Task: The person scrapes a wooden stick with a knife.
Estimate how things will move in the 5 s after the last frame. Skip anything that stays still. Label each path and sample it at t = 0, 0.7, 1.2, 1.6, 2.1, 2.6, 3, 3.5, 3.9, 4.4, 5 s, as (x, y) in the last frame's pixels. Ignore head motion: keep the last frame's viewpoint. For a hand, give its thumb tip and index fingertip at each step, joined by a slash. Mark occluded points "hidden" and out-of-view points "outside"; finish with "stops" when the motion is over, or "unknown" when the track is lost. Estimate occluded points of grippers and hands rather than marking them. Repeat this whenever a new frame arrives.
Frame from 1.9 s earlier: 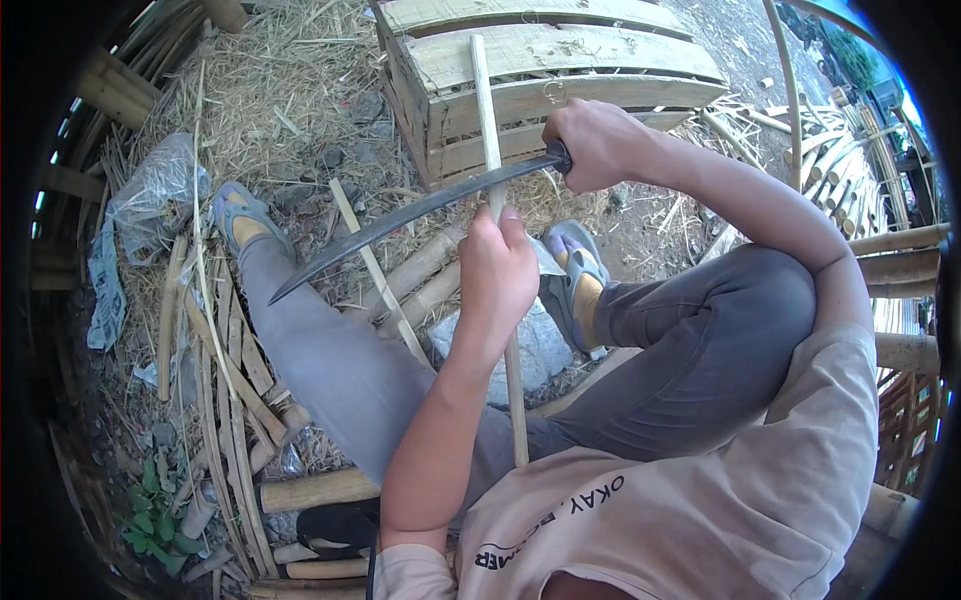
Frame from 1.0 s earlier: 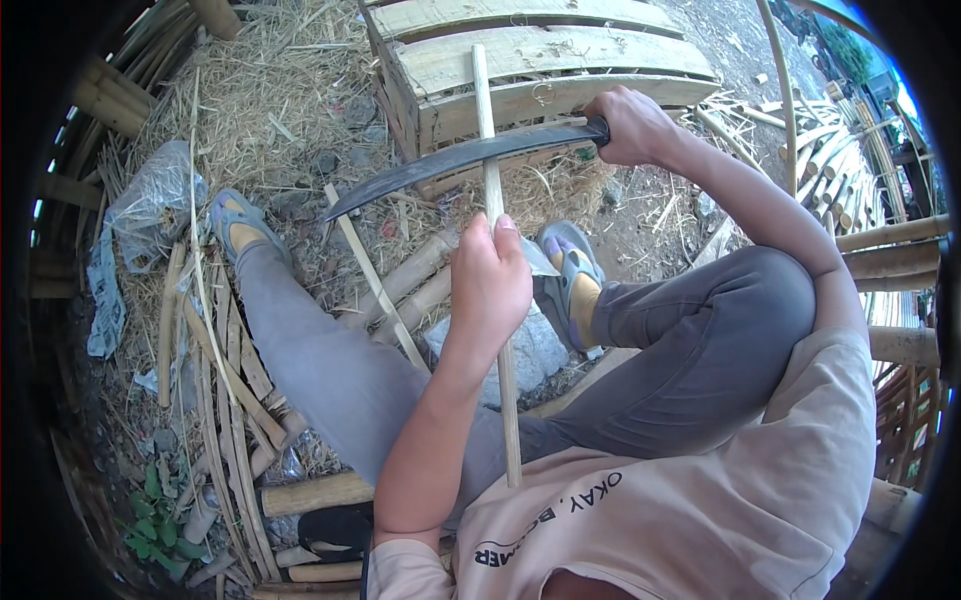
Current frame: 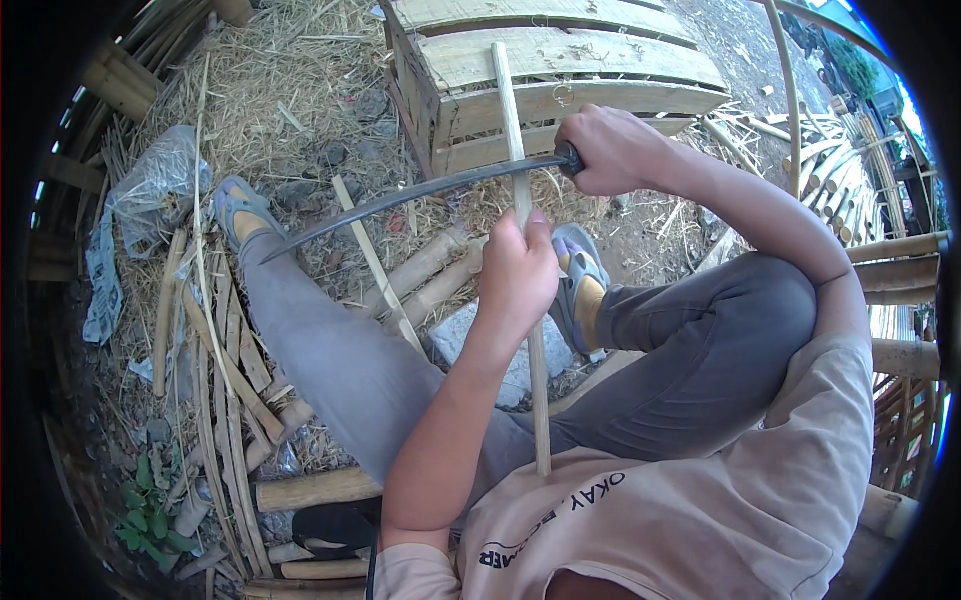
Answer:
long curved dark knife: (429, 187) (491, 83) (423, 170) (439, 183) (534, 75) (435, 170) (446, 172) (518, 85) (445, 177) (439, 194) (492, 90)
left hand: (539, 212)/(543, 231) (519, 223)/(527, 245) (534, 215)/(542, 237) (531, 214)/(535, 243) (529, 221)/(534, 247) (571, 224)/(556, 238) (565, 241)/(544, 240) (566, 232)/(551, 240) (547, 213)/(548, 237) (565, 212)/(541, 230) (518, 209)/(538, 218)
right hand: (584, 166)/(586, 158) (632, 126)/(627, 123) (586, 177)/(590, 170) (592, 166)/(576, 147) (649, 146)/(645, 144) (598, 181)/(588, 171) (603, 164)/(587, 144) (622, 152)/(628, 143) (581, 171)/(596, 156) (575, 171)/(585, 160) (600, 153)/(623, 148)

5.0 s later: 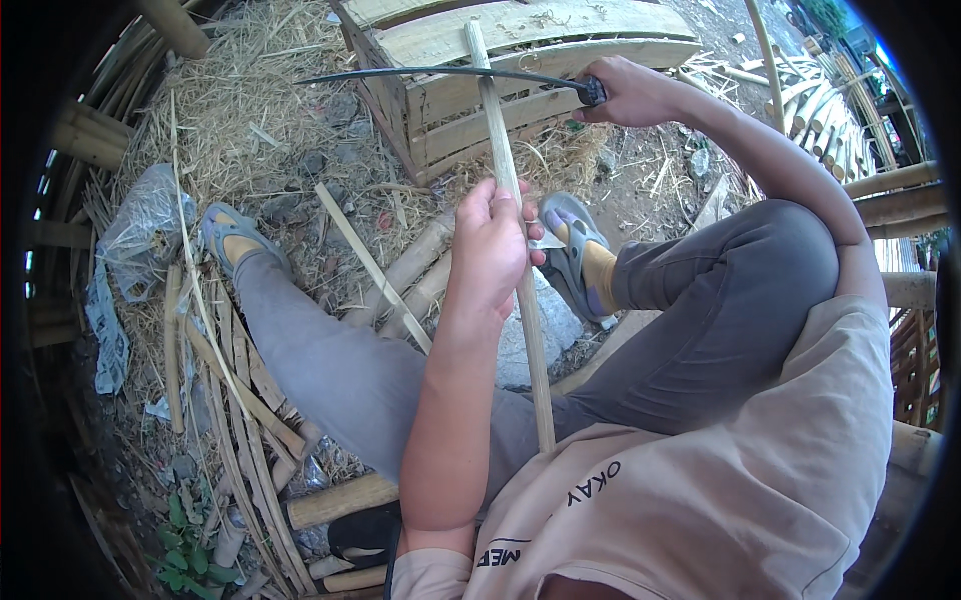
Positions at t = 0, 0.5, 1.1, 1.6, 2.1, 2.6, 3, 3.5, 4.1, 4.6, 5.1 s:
long curved dark knife: (458, 70) (418, 146) (405, 165) (418, 150) (464, 125) (493, 98) (420, 106) (408, 125) (477, 61) outside (463, 14)
pale flat wooden stick: (508, 183) (498, 181) (503, 179) (499, 178) (501, 180) (497, 184) (483, 180) (501, 188) (515, 197) (503, 209) (467, 192)
left hand: (502, 182)/(524, 189) (494, 183)/(517, 200) (500, 184)/(521, 198) (496, 186)/(517, 200) (497, 186)/(517, 201) (497, 190)/(515, 207) (484, 190)/(505, 204) (502, 194)/(518, 207) (514, 203)/(530, 226) (500, 217)/(523, 239) (465, 194)/(488, 206)
right hand: (578, 116)/(601, 108) (555, 138)/(571, 119) (570, 121)/(553, 108) (574, 113)/(564, 101) (611, 97)/(601, 90) (633, 84)/(625, 79) (581, 109)/(580, 108) (567, 97)/(556, 80) (622, 55)/(617, 46) (695, 31)/(703, 33) (576, 65)/(609, 62)

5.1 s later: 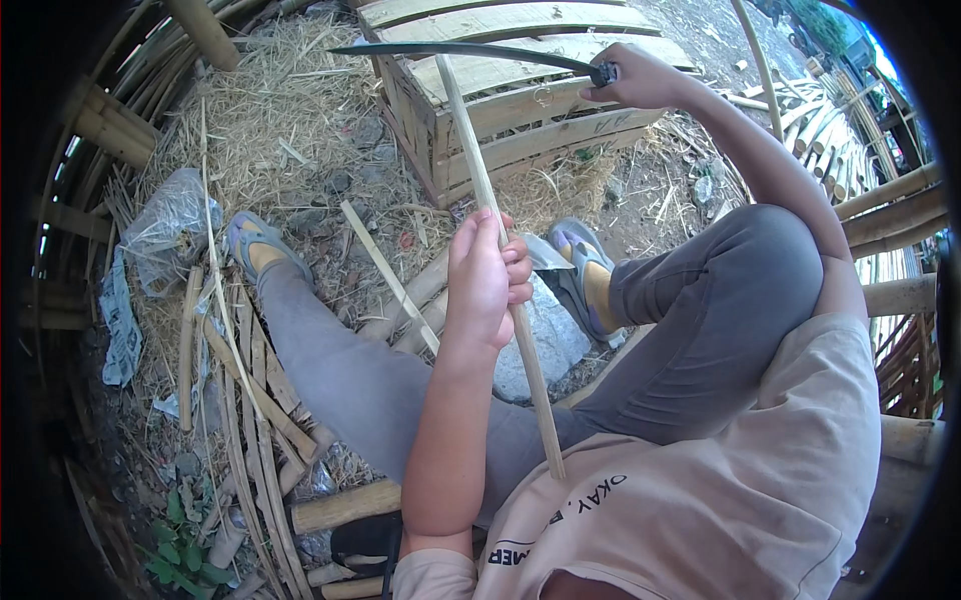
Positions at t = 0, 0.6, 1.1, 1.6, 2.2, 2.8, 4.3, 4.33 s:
long curved dark knife: (483, 49) (440, 178) (459, 140) (466, 146) (488, 142) (544, 75) (432, 220) (432, 219)
pale flat wooden stick: (488, 207) (505, 208) (515, 224) (509, 233) (512, 235) (527, 241) (508, 205) (508, 205)
left hand: (486, 209)/(505, 219) (514, 205)/(520, 215) (526, 225)/(527, 240) (524, 238)/(525, 258) (523, 240)/(522, 254) (536, 245)/(536, 255) (514, 201)/(515, 205) (514, 202)/(515, 207)
right hand: (582, 97)/(612, 94) (566, 156)/(572, 141) (597, 141)/(584, 126) (603, 137)/(591, 125) (620, 128)/(609, 116) (656, 104)/(652, 97) (566, 160)/(563, 152) (567, 162)/(564, 152)

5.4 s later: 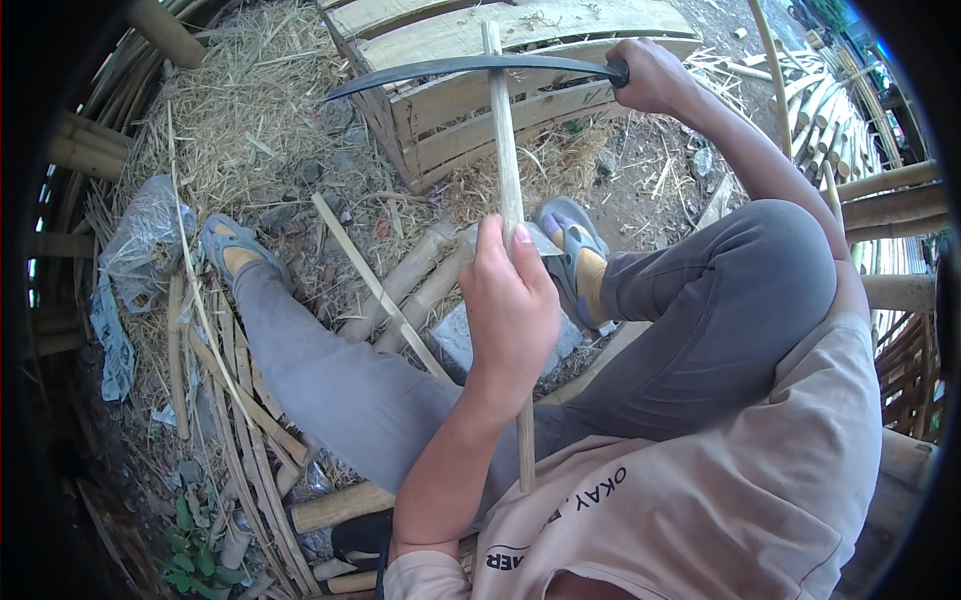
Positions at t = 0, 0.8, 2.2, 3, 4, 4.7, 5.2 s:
long curved dark knife: (478, 63) outside (393, 225) (441, 45) (592, 10) (602, 39) (605, 46)
pale flat wooden stick: (512, 216) (476, 214) (470, 197) (508, 202) (472, 224) (368, 230) (382, 236)
left hand: (520, 227)/(519, 237) (490, 231)/(496, 243) (489, 195)/(484, 188) (528, 212)/(523, 240) (453, 202)/(492, 195) (320, 216)/(336, 190) (298, 246)/(314, 227)
right hand: (626, 83)/(616, 69) (674, 32)/(686, 34) (543, 140)/(537, 126) (600, 75)/(591, 64) (626, 46)/(625, 44) (596, 62)/(623, 65) (591, 64)/(613, 68)

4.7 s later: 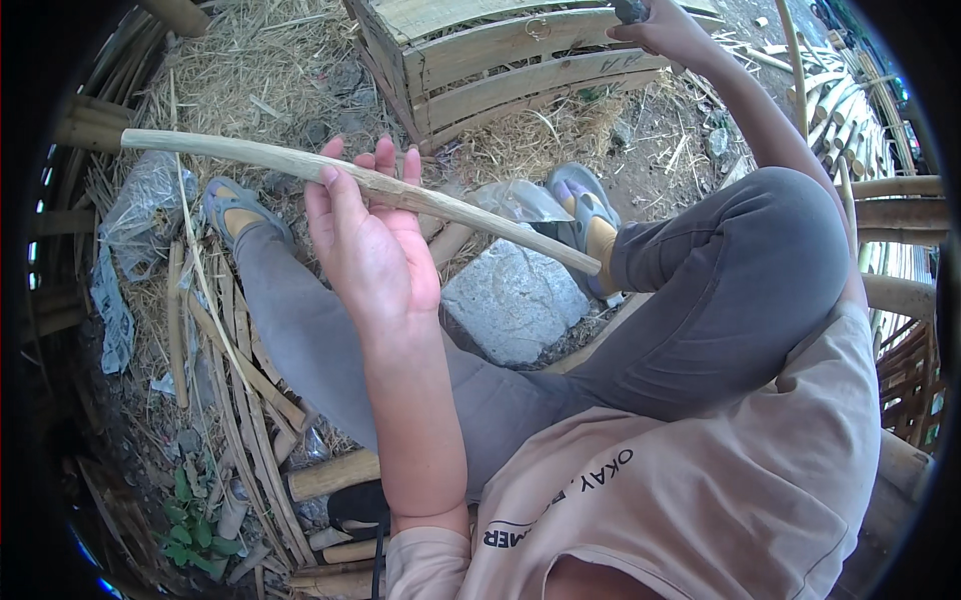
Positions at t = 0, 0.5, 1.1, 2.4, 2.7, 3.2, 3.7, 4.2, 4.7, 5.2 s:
long curved dark knife: (625, 9) (627, 16) (611, 8) outside outside outside outside (431, 8) (478, 6) outside
pale flat wooden stick: (375, 183) (390, 191) (382, 189) (429, 162) (441, 166) (458, 172) (420, 136) (458, 120) (426, 125) (554, 149)
left hand: (326, 167)/(344, 142) (301, 199)/(318, 181) (292, 208)/(329, 176) (393, 130)/(444, 181) unknown
right hand: (618, 31)/(645, 36) (613, 32)/(634, 38) (607, 36)/(631, 40) (596, 42)/(636, 44) (598, 48)/(625, 49) (599, 48)/(627, 49) (599, 27)/(639, 29) (589, 22)/(620, 11) (608, 74)/(638, 60) (577, 46)/(610, 51)

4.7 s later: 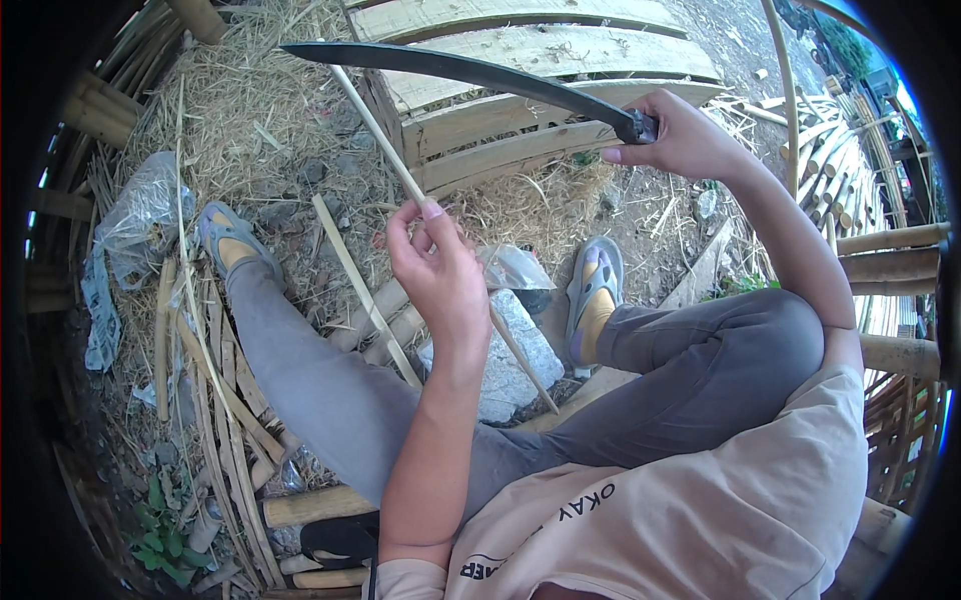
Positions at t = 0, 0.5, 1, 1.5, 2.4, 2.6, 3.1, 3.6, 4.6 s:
long curved dark knife: (483, 73) (521, 38) (428, 117) (434, 212) (459, 157) (457, 159) (538, 78) (605, 46) (413, 141)
pale flat wooden stick: (420, 201) (542, 232) (491, 224) (485, 233) (483, 239) (484, 238) (494, 246) (506, 250) (469, 238)
left hand: (438, 204)/(441, 203) (548, 239)/(539, 230) (498, 229)/(502, 223) (496, 238)/(498, 239) (494, 251)/(497, 254) (494, 252)/(497, 255) (499, 258)/(502, 255) (506, 254)/(532, 276) (489, 248)/(489, 247)
right hand: (603, 157)/(635, 141) (574, 134)/(608, 137) (579, 157)/(607, 142) (575, 207)/(592, 189) (616, 151)/(604, 136) (618, 148)/(606, 133) (663, 128)/(656, 120) (622, 114)/(645, 122) (563, 178)/(590, 170)

